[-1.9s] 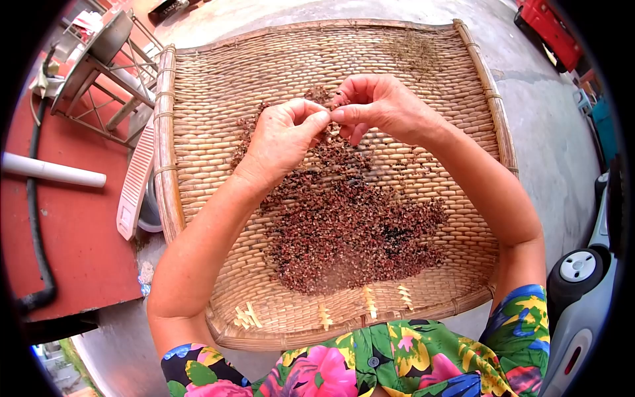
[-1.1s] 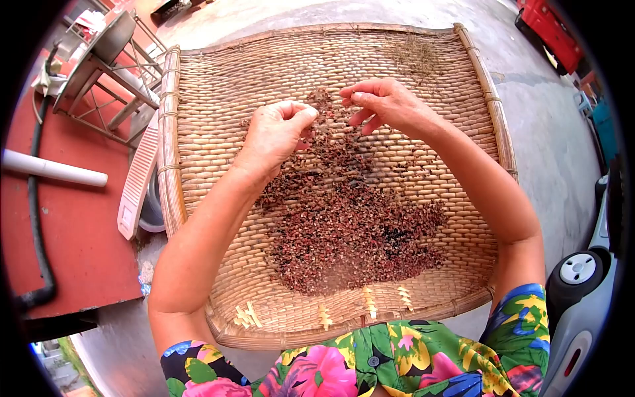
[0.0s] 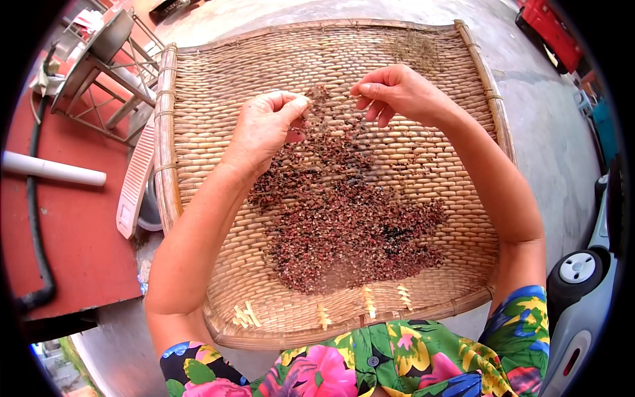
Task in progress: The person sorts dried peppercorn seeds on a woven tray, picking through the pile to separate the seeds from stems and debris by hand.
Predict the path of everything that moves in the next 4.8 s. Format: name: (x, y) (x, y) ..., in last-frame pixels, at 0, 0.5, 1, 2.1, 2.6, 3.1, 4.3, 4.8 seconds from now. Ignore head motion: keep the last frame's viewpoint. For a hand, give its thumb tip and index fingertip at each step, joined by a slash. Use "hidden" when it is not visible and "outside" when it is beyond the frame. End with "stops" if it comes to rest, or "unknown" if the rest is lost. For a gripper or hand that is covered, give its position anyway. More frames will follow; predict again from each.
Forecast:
dried peppercorn sprig: (355, 92) (327, 113) (327, 102) (331, 98) (329, 103) (330, 106) (330, 111) (335, 107)
left hand: (305, 99)/(310, 107) (320, 109)/(329, 116) (323, 102)/(334, 107) (313, 96)/(327, 99) (317, 102)/(328, 107) (319, 102)/(329, 105) (324, 105)/(332, 118) (322, 117)/(331, 126)
right hand: (357, 93)/(354, 93) (331, 110)/(335, 115) (336, 99)/(335, 102) (338, 94)/(341, 105) (336, 98)/(339, 108) (336, 104)/(338, 110) (338, 109)/(337, 104) (340, 100)/(345, 111)

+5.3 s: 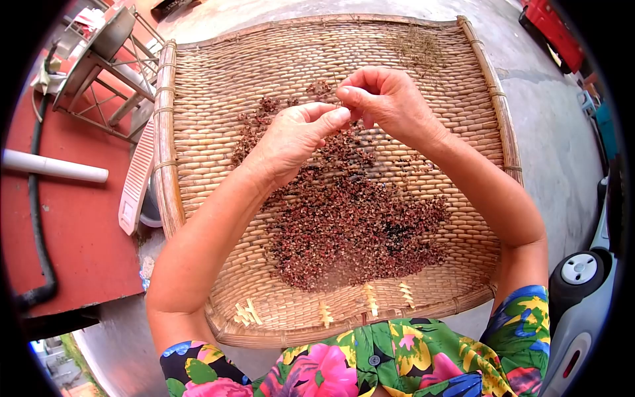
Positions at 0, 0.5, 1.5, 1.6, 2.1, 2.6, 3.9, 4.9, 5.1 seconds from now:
dried peppercorn sprig: (342, 103) (351, 76) (333, 113) (333, 110) (339, 104) (354, 87) hidden hidden hidden
left hand: (341, 110)/(348, 111) (333, 111)/(340, 120) (335, 114)/(335, 121) (332, 116)/(332, 124) (320, 99)/(329, 106) (319, 106)/(327, 108) (319, 113)/(323, 111) (336, 124)/(341, 122) (347, 129)/(350, 131)
right hand: (341, 89)/(342, 96) (359, 67)/(355, 74) (338, 109)/(340, 113) (342, 104)/(345, 106) (347, 102)/(352, 105) (362, 82)/(367, 84) (361, 116)/(370, 112) (358, 114)/(360, 124) (355, 117)/(356, 128)

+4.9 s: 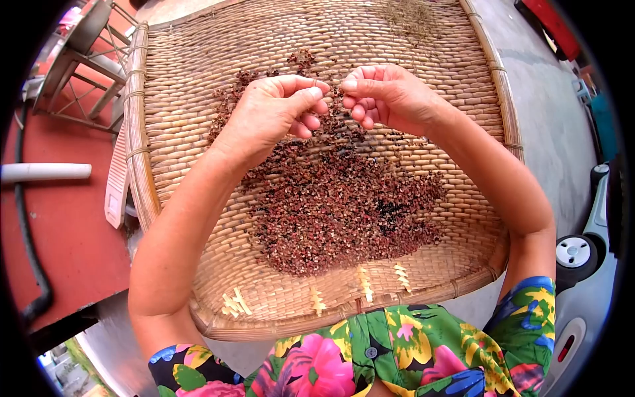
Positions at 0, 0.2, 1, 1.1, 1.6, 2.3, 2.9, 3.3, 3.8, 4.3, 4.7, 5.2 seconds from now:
dried peppercorn sprig: (336, 91) (332, 93) (332, 98) (326, 100) (344, 80) hidden hidden hidden hidden hidden hidden hidden
dried peppercorn sprig: hidden hidden hidden hidden hidden hidden (316, 105) (335, 83) (329, 89) stops
left hand: (320, 92)/(326, 91) (333, 98)/(336, 101) (329, 100)/(324, 83) (334, 106)/(326, 80) (327, 93)/(332, 111) (289, 78)/(297, 77) (290, 86)/(293, 83) (315, 90)/(313, 77) (320, 85)/(322, 88) (329, 91)/(332, 93) (327, 86)/(331, 87) (325, 84)/(325, 89)
right hand: (345, 81)/(348, 92) (342, 84)/(344, 97) (339, 95)/(340, 98) (336, 97)/(335, 98) (344, 82)/(352, 97) outside (318, 103)/(324, 95) (334, 89)/(338, 94) (335, 88)/(334, 93) (338, 86)/(340, 98) (341, 79)/(342, 96) (339, 84)/(336, 85)

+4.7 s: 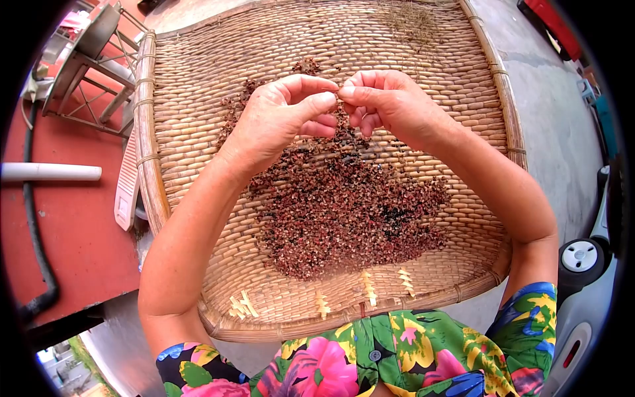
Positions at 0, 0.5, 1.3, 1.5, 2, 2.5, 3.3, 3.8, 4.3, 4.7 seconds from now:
left hand: (330, 96)/(334, 97) (328, 94)/(328, 99) (337, 99)/(341, 106) (335, 98)/(341, 114) (322, 106)/(328, 124) (323, 86)/(332, 95) (306, 108)/(306, 99) (296, 95)/(296, 88) (317, 85)/(325, 86) (324, 93)/(326, 97)
right hand: (343, 89)/(345, 105) (341, 94)/(339, 94) (345, 86)/(345, 93) (344, 81)/(350, 95) (347, 77)/(353, 92) (342, 91)/(348, 104) outside (317, 116)/(327, 106) (338, 104)/(349, 114) (346, 110)/(358, 120)

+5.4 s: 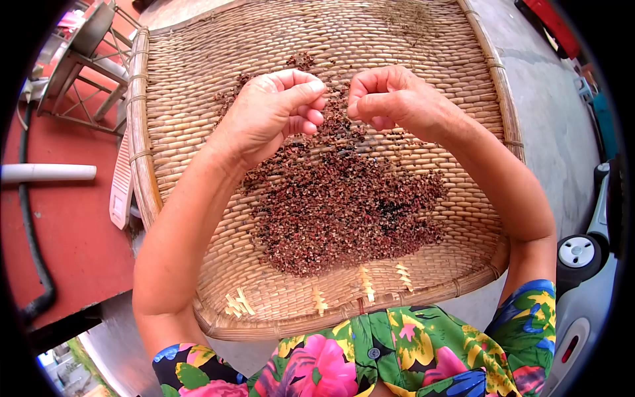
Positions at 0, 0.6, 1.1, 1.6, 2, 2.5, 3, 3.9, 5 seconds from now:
dried peppercorn sprig: hidden hidden hidden hidden (345, 118) (344, 118) (342, 116) (340, 109) (342, 100)
left hand: (318, 82)/(321, 88) (332, 98)/(332, 93) (303, 73)/(308, 83) (311, 80)/(314, 90) (340, 110)/(344, 115) (339, 109)/(341, 119) (336, 113)/(338, 123) (336, 110)/(334, 99) (340, 109)/(334, 87)
right hand: (348, 108)/(362, 119) (342, 89)/(353, 101) (406, 18)/(410, 9) (372, 125)/(367, 118) (349, 121)/(355, 127) (348, 117)/(345, 117) (352, 104)/(359, 112) (348, 108)/(347, 115) (350, 99)/(353, 110)

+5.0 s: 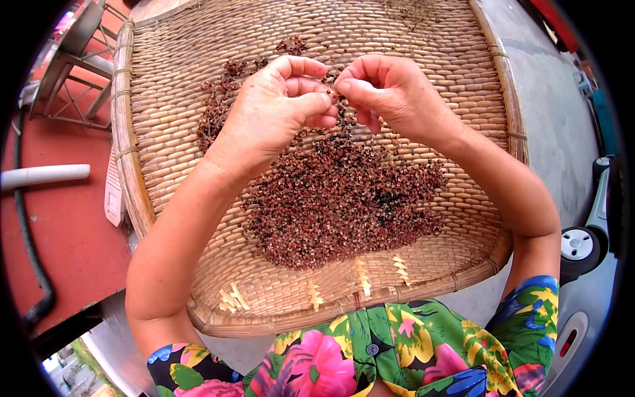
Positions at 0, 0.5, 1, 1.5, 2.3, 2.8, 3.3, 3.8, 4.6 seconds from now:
dried peppercorn sprig: (332, 85) (330, 81) (334, 85) (335, 108) (338, 87) (344, 72) (328, 76) hidden hidden
left hand: (330, 95)/(324, 72) (322, 80)/(328, 75) (323, 77)/(329, 73) (332, 110)/(332, 122) (337, 80)/(342, 95) (340, 147)/(333, 154) (334, 81)/(343, 96) (308, 165)/(297, 158) (303, 121)/(306, 100)
right hand: (341, 84)/(345, 96) (340, 81)/(336, 92) (341, 88)/(345, 99) (346, 105)/(349, 109) (341, 72)/(350, 103) (347, 59)/(359, 85) (329, 61)/(333, 79) outside (334, 97)/(336, 106)

